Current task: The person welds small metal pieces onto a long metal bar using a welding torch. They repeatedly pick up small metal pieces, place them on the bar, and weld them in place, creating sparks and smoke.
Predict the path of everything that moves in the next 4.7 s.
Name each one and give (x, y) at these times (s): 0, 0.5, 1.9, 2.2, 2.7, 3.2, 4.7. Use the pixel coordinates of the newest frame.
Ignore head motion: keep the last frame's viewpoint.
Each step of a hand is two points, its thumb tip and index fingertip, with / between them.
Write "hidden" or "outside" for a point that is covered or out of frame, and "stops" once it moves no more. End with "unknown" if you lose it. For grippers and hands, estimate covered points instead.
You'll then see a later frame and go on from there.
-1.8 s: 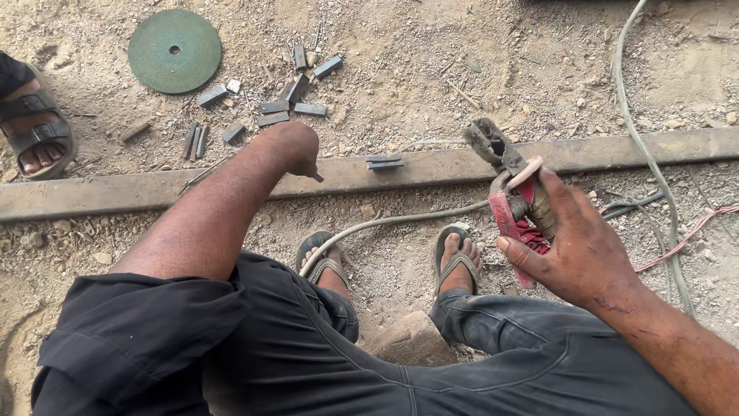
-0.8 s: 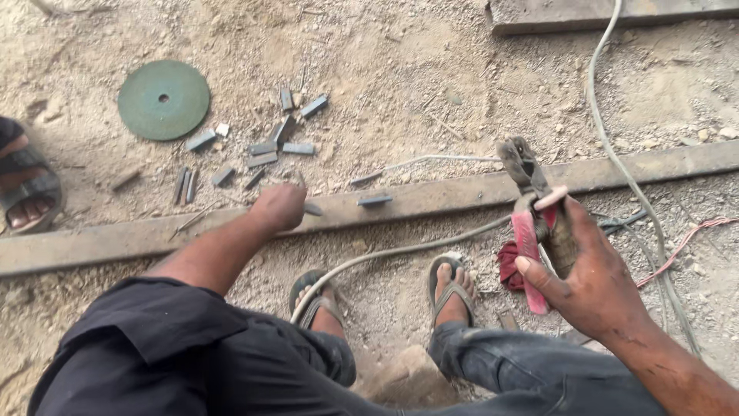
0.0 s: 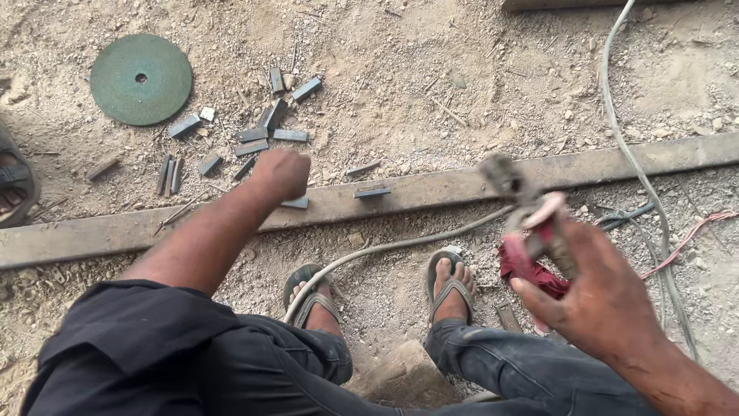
red-handled welding electrode holder with rod: (536, 225) (531, 230) (524, 230) (581, 200) (574, 202) (562, 206) (511, 228)
small narrow dark metal piece: (363, 169) (363, 169) hidden (357, 164) (375, 182) stops
left hand: (292, 177)/(291, 184) (340, 151)/(340, 154) (319, 166)/(318, 165) (347, 165)/(351, 164) (358, 181)/(364, 181) (358, 187)/(363, 191) (279, 167)/(283, 169)
right hand: (509, 290)/(544, 211) (512, 284)/(560, 213) (510, 287)/(547, 211) (551, 257)/(606, 188) (551, 256)/(592, 191) (539, 262)/(585, 191) (498, 291)/(530, 213)

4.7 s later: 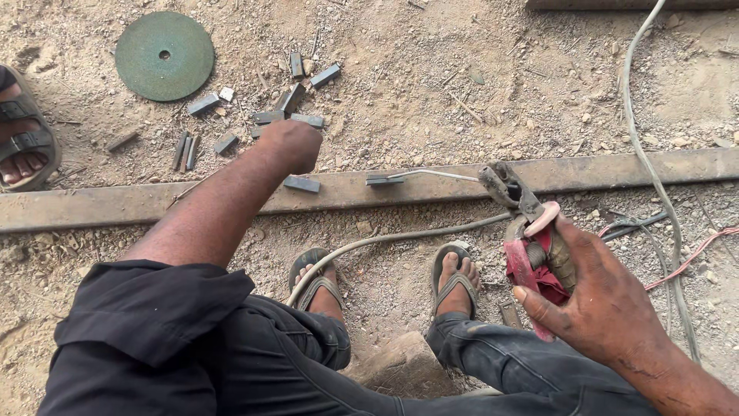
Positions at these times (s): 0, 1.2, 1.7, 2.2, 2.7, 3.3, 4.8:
red-handled welding electrode holder with rod: (532, 231) (528, 235) (579, 215) (580, 215) (578, 219) (595, 204) (597, 196)
small gray rectangular metal piece: (301, 184) (301, 184) (301, 184) (301, 184) (348, 175) (405, 164) hidden
left hand: (298, 154)/(302, 156) (304, 160)/(307, 161) (300, 159)/(301, 159) (300, 175)/(297, 176) (310, 187)/(311, 187) (386, 161)/(386, 156) (375, 156)/(376, 158)
right hand: (514, 294)/(554, 218) (514, 300)/(550, 217) (551, 279)/(619, 199) (554, 279)/(613, 201) (554, 282)/(613, 208) (560, 256)/(633, 191) (566, 253)/(637, 190)

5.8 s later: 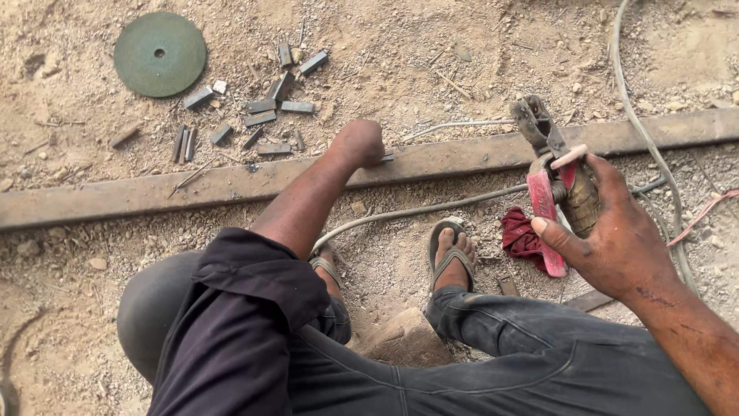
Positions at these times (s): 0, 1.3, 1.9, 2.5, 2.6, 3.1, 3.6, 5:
right hand: (535, 227)/(595, 156) (527, 224)/(576, 166) (526, 224)/(573, 170) (526, 220)/(572, 170) (527, 221)/(572, 172) (526, 221)/(569, 175) (533, 218)/(574, 177) (532, 214)/(577, 173)

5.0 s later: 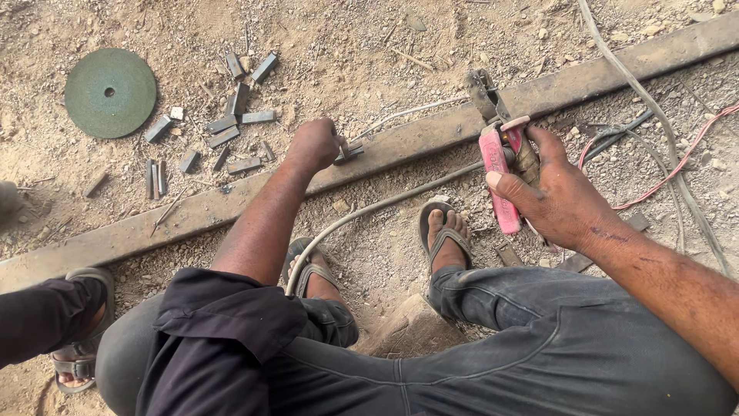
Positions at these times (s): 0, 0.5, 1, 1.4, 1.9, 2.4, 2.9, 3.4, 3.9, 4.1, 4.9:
red-handled welding electrode holder with rod: (505, 141) (504, 142) (521, 130) (515, 133) (515, 132) (497, 124) (435, 148) (379, 228) (364, 259) (367, 260) (359, 257)
left hand: (345, 141)/(333, 139) (339, 137)/(330, 141) (345, 140)/(334, 140) (346, 139)/(336, 140) (345, 140)/(333, 142) (278, 131)/(262, 129) (238, 172)/(222, 169) (240, 173)/(229, 162) (253, 173)/(246, 168) (255, 171)/(247, 166) (261, 174)/(251, 160)
right hand: (491, 181)/(533, 128) (492, 180)/(531, 134) (505, 166)/(537, 123) (502, 169)/(542, 129) (501, 171)/(544, 126) (480, 184)/(526, 115) (428, 234)/(464, 121) (414, 286)/(383, 212) (403, 306)/(364, 253) (405, 308)/(366, 253) (403, 315)/(355, 248)

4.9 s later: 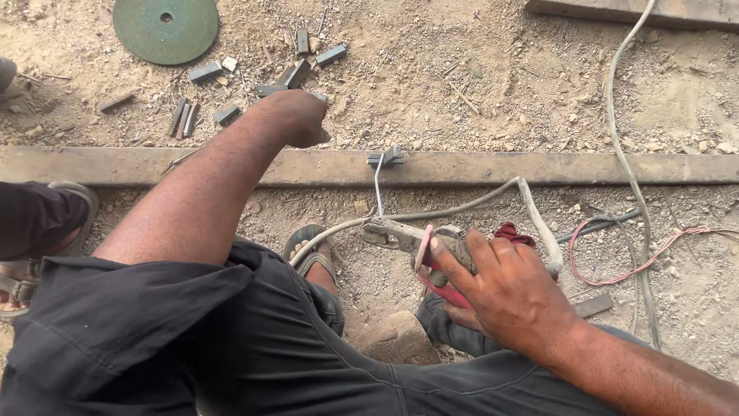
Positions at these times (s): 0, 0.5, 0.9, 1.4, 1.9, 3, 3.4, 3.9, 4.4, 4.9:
left hand: (324, 139)/(313, 122) (323, 140)/(315, 121) (321, 140)/(313, 124) (322, 139)/(311, 129) (314, 134)/(312, 128) (315, 141)/(309, 131) (323, 141)/(311, 124) (327, 147)/(315, 134) (323, 144)/(312, 140) (313, 147)/(305, 144)
right hand: (452, 317)/(435, 241) (446, 316)/(433, 241) (447, 317)/(430, 245) (448, 318)/(430, 250) (448, 316)/(429, 250) (451, 314)/(429, 246) (447, 310)/(432, 243) (445, 301)/(429, 235) (445, 305)/(428, 238) (447, 306)/(432, 242)

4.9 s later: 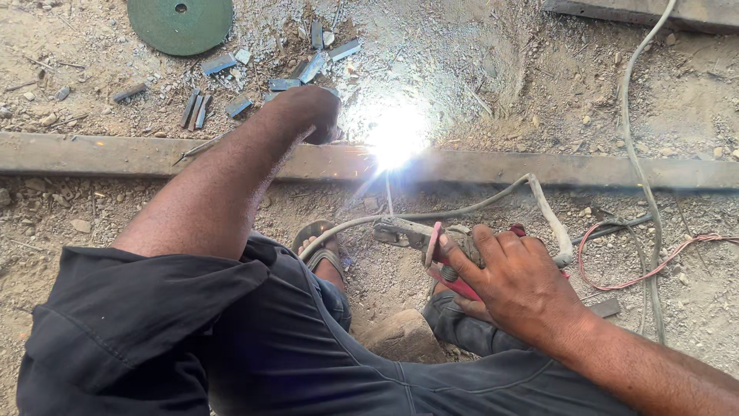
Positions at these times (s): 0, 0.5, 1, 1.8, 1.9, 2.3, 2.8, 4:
red-handled welding electrode holder with rod: (439, 246) (437, 247) (442, 238) (558, 211) (550, 212) (536, 211) (535, 211) (528, 213)
left hand: (323, 138)/(316, 134) (328, 134)/(318, 126) (323, 137)/(315, 128) (332, 129)/(318, 114) (329, 125)/(315, 111) (288, 116)/(275, 101) (308, 120)/(287, 95) (321, 118)/(301, 95)
right hand: (457, 305)/(444, 239) (457, 307)/(441, 240) (451, 298)/(450, 223) (555, 224)/(556, 208) (548, 223)/(543, 212) (536, 220)/(530, 206) (533, 222)/(529, 207) (522, 228)/(526, 213)

